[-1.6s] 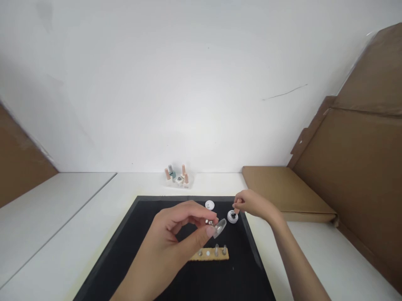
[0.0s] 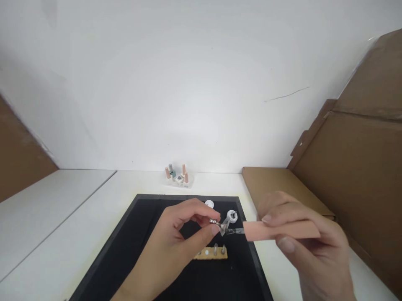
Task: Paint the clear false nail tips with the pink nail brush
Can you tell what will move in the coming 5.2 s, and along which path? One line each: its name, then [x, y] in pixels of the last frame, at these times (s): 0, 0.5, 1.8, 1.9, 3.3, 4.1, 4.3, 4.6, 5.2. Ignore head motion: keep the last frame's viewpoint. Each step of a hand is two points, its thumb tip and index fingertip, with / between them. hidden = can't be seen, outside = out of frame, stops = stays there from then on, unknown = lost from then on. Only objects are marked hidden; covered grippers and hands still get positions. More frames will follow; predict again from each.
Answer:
clear false nail tip: [225, 226] [228, 230] [228, 233] [230, 233] [225, 235] [225, 237] [226, 238] [226, 239] [227, 243]
small metal nail tip holder: [215, 222] [217, 226] [217, 227] [218, 227] [213, 230] [213, 232] [214, 233] stops
left hand: [231, 223]/[237, 224] [233, 226]/[240, 229] [231, 226]/[238, 228] [232, 227]/[239, 228] [227, 231]/[235, 234] [229, 231]/[237, 237] [230, 233]/[238, 238] [229, 234]/[238, 239] [229, 237]/[239, 240]
right hand: [289, 237]/[279, 228] [292, 238]/[278, 232] [295, 243]/[281, 235] [292, 243]/[279, 236] [295, 237]/[284, 231] [293, 238]/[284, 232] [294, 238]/[285, 231] [294, 236]/[284, 230] [298, 240]/[284, 231]

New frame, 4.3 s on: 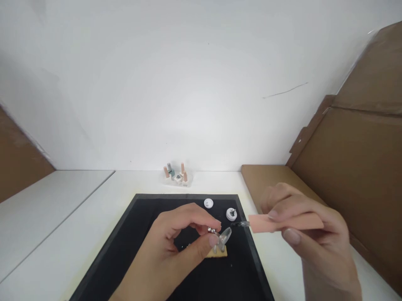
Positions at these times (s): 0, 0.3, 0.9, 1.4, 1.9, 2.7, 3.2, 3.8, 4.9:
pink nail brush: [280, 222] [279, 222] [281, 230] [278, 237] [277, 230] [276, 232] [277, 221] [277, 220] [273, 235]
clear false nail tip: [225, 236] [225, 237] [225, 240] [228, 237] [229, 241] [227, 233] [223, 235] [225, 226] [218, 235]
left hand: [229, 231]/[237, 236] [228, 232]/[237, 237] [228, 235]/[238, 238] [230, 224]/[240, 227] [232, 231]/[242, 233] [232, 229]/[241, 232] [229, 233]/[237, 237] [239, 232]/[237, 233] [240, 232]/[237, 229]
right hand: [296, 234]/[287, 227] [297, 233]/[286, 226] [301, 236]/[286, 227] [298, 253]/[281, 241] [293, 237]/[279, 229] [293, 243]/[279, 232] [297, 226]/[285, 220] [303, 228]/[285, 210] [292, 232]/[277, 224]

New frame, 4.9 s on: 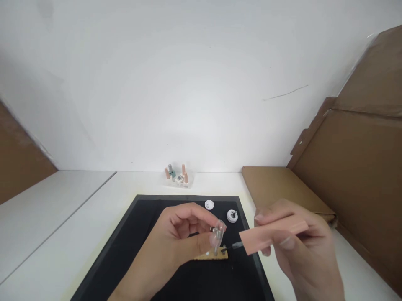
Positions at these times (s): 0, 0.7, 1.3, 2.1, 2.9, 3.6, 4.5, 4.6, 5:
pink nail brush: [268, 236] [267, 233] [271, 235] [269, 200] [237, 245] [236, 247] [246, 236] [243, 226] [250, 212]
clear false nail tip: [218, 237] [222, 245] [222, 242] [227, 263] [227, 263] [224, 267] [170, 296] [176, 280] [208, 252]
small metal nail tip holder: [214, 231] [219, 243] [217, 241] [210, 228] [189, 248] [182, 255] [175, 267] [180, 259] [203, 247]
left hand: [237, 233]/[234, 231] [243, 248]/[240, 243] [241, 247]/[240, 242] [230, 232]/[228, 231] [212, 250]/[209, 253] [208, 259]/[204, 260] [202, 269]/[205, 277] [205, 261]/[210, 269] [217, 245]/[228, 252]
right hand: [286, 234]/[272, 226] [286, 229]/[273, 225] [292, 227]/[276, 228] [263, 212]/[270, 210] [245, 270]/[245, 242] [240, 262]/[243, 253] [220, 292]/outside [224, 280]/[241, 300] [240, 256]/[243, 249]

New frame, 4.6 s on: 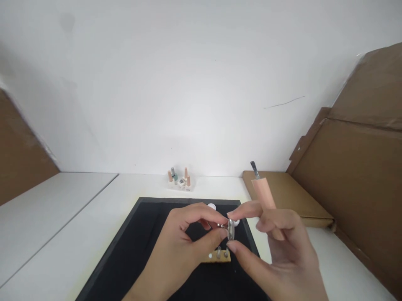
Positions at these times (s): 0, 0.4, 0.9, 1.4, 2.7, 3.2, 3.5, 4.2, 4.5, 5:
pink nail brush: [267, 201] [268, 195] [269, 196] [294, 200] [291, 221] [294, 222] [295, 222] [300, 199] [273, 197] [271, 196]
clear false nail tip: [231, 229] [242, 220] [244, 220] [230, 208] [245, 204] [244, 204] [242, 204] [234, 207] [241, 212] [245, 210]
small metal nail tip holder: [222, 226] [236, 220] [237, 219] [228, 212] [240, 214] [238, 213] [237, 213] [231, 215] [237, 216] [238, 211]
left hand: [239, 228]/[245, 230] [244, 220]/[256, 220] [249, 222]/[257, 218] [248, 214]/[244, 213] [255, 208]/[254, 219] [251, 207]/[251, 215] [249, 205]/[250, 213] [248, 208]/[247, 213] [254, 213]/[253, 215] [256, 211]/[255, 208]
right hand: [255, 237]/[273, 235] [262, 226]/[267, 215] [262, 226]/[269, 220] [298, 217]/[293, 203] [305, 234]/[289, 209] [309, 236]/[291, 212] [307, 234]/[287, 209] [306, 209]/[303, 191] [259, 226]/[269, 201] [260, 219]/[267, 208]

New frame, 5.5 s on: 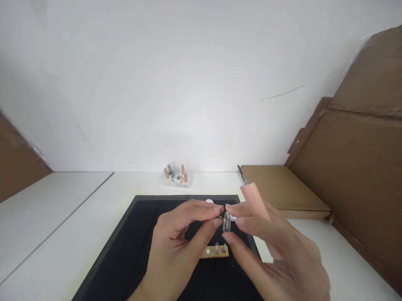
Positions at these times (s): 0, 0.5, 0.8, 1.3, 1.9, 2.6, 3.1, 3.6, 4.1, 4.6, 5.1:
pink nail brush: [257, 207] [256, 205] [265, 202] [266, 197] outside outside outside hidden [213, 245] [243, 189] [245, 192]
clear false nail tip: [227, 222] [227, 222] [227, 233] hidden hidden hidden outside hidden outside [204, 217] [199, 222]
small metal nail tip holder: [220, 217] [222, 219] [224, 219] [212, 208] [135, 287] outside outside hidden outside hidden hidden
left hand: [231, 219]/[243, 215] [240, 220]/[246, 216] [241, 219]/[239, 217] [226, 209]/[225, 209] [161, 284]/[158, 282] outside outside unknown
right hand: [249, 229]/[245, 225] [249, 231]/[247, 229] [248, 228]/[249, 221] [268, 209]/[261, 202] outside outside unknown

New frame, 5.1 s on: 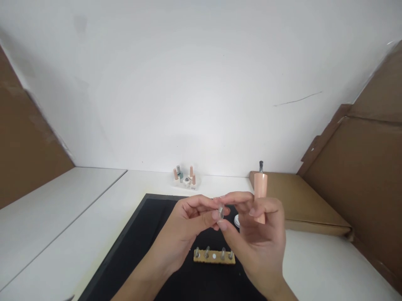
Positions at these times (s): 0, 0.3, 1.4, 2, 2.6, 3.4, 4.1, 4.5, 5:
pink nail brush: [260, 192] [260, 192] [259, 189] [295, 205] [290, 215] [282, 220] [282, 221] [284, 221] [281, 222]
clear false nail tip: [220, 213] [221, 213] [223, 210] [226, 208] [232, 216] [232, 214] [231, 212] [228, 212] [232, 211]
left hand: [243, 213]/[236, 210] [243, 212]/[237, 207] [244, 209]/[236, 207] [239, 207]/[237, 205] [245, 213]/[245, 215] [247, 217]/[249, 226] [244, 215]/[248, 224] [241, 214]/[245, 222] [245, 213]/[247, 221]
right hand: [236, 218]/[265, 221] [235, 217]/[266, 220] [236, 214]/[262, 217] [322, 210]/[295, 199] [324, 224]/[295, 215] [298, 222]/[285, 216] [294, 224]/[284, 220] [296, 220]/[286, 220] [289, 224]/[280, 223]

